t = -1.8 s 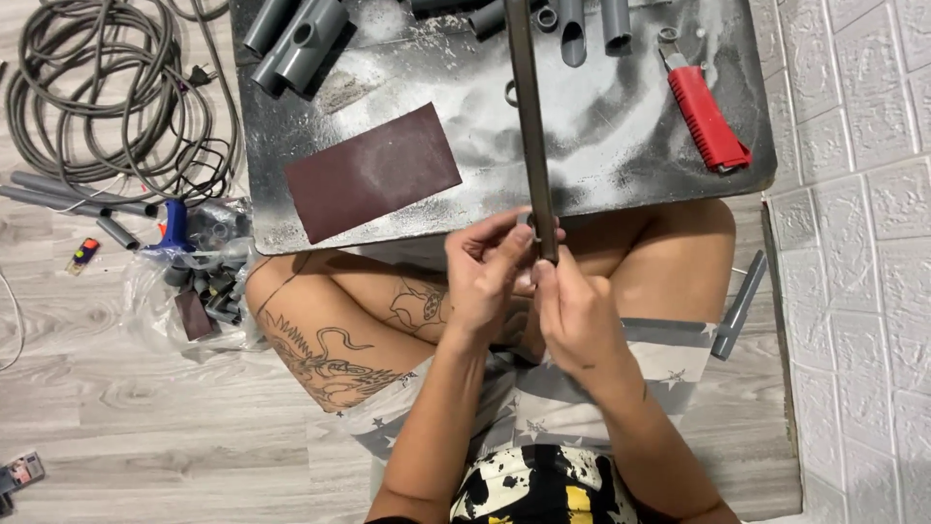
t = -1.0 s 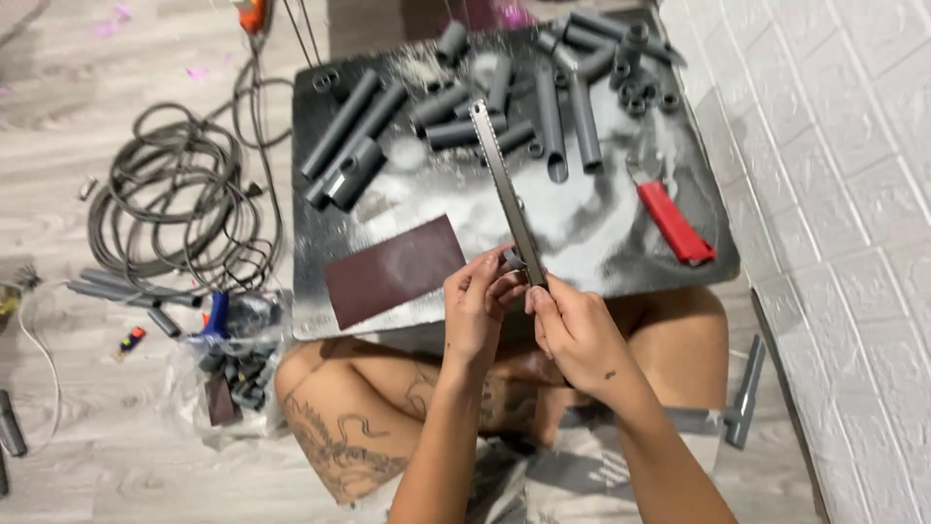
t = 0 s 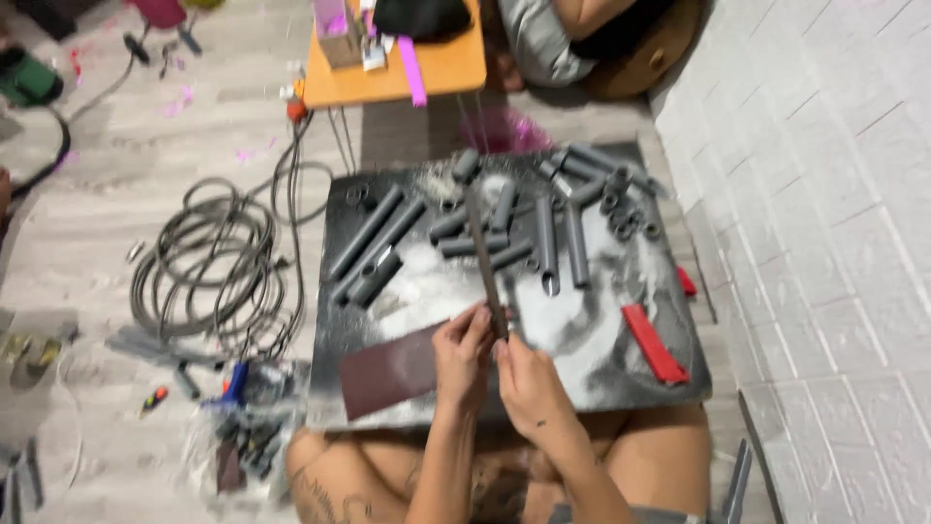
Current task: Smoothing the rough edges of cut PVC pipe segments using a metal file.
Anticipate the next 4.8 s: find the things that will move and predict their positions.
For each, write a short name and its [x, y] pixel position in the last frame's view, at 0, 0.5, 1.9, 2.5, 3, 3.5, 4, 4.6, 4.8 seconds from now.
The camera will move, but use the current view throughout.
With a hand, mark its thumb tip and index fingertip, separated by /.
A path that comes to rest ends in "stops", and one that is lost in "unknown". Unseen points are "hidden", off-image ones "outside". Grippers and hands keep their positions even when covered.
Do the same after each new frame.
long flat metal file blade: [486, 269] [485, 267] [470, 299] [470, 303] [477, 288] [485, 274] [475, 298] stops
small gray PVC ring: [487, 309] [486, 292] [463, 301] [465, 307] [478, 315] [487, 324] [471, 310] stops
left hand: [486, 309]/[498, 301] [484, 295]/[489, 286] [462, 302]/[471, 294] [462, 310]/[470, 300] [474, 319]/[479, 307] [487, 328]/[492, 315] [467, 314]/[473, 302] [469, 315]/[469, 301] [474, 315]/[476, 304]
right hand: [497, 345]/[497, 362] [500, 337]/[504, 359] [497, 371]/[487, 391] [497, 375]/[488, 389] [498, 358]/[491, 375] [501, 349]/[500, 361] [501, 367]/[494, 389] [499, 373]/[499, 394] [507, 369]/[506, 390]

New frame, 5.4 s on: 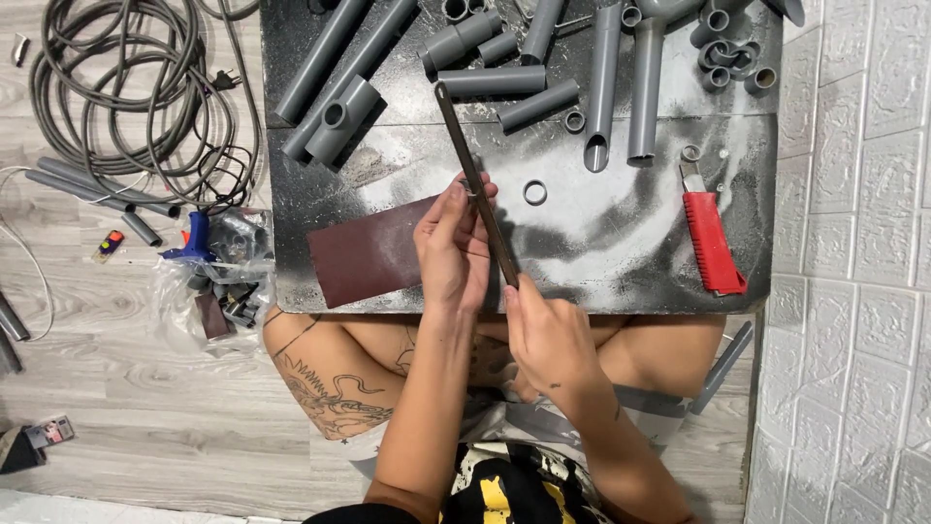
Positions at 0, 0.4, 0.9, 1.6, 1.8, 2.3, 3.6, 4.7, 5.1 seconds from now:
long flat metal file blade: [479, 192] [494, 186] [494, 204] [508, 166] [506, 158] [501, 163] [497, 182] [506, 188] [519, 180]
small gray PVC ring: [467, 185] [486, 191] [480, 181] [509, 206] [510, 210] [512, 219] [510, 220] [506, 219] [514, 206]
left hand: [467, 194]/[475, 177] [479, 196]/[486, 179] [469, 186]/[480, 167] [500, 206]/[515, 191] [499, 207]/[523, 196] [500, 211]/[533, 198] [493, 218]/[530, 206] [492, 217]/[520, 199] [504, 209]/[521, 188]
right hand: [516, 285]/[512, 294] [529, 282]/[519, 294] [531, 299]/[531, 299] [530, 278]/[532, 276] [528, 279]/[541, 263] [526, 287]/[541, 275] [523, 302]/[531, 284] [532, 306]/[543, 285] [540, 296]/[537, 288]

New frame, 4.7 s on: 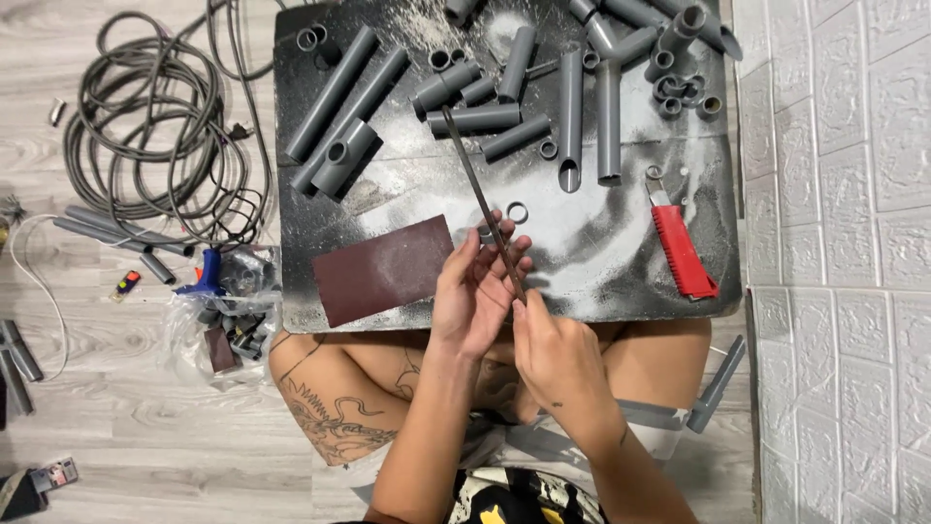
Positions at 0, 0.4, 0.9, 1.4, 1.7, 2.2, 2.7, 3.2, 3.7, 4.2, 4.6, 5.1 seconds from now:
long flat metal file blade: [486, 207] [514, 203] [531, 187] [509, 170] [510, 148] [499, 119] [493, 74] [489, 61] [485, 46] [480, 102] [546, 204] [449, 423]
small gray PVC ring: [487, 233] [495, 222] [503, 219] [495, 216] [500, 214] [497, 201] [494, 183] [493, 175] [488, 170] [474, 169] [481, 241] [479, 246]
left hand: [474, 231]/[499, 215] [485, 224]/[500, 207] [497, 225]/[506, 210] [488, 222]/[497, 207] [496, 221]/[508, 210] [497, 212]/[507, 197] [495, 191]/[504, 180] [491, 184]/[500, 175] [486, 180]/[495, 171] [487, 178]/[475, 162] [486, 242]/[484, 220] [493, 303]/[496, 251]
right hand: [515, 312]/[525, 294] [521, 301]/[520, 296] [530, 291]/[521, 308] [519, 289]/[512, 310] [529, 268]/[511, 287] [516, 258]/[501, 280] [514, 224]/[503, 253] [513, 214]/[495, 235] [506, 210]/[501, 239] [523, 248]/[517, 265] [566, 275]/[558, 253] [573, 412]/[604, 325]

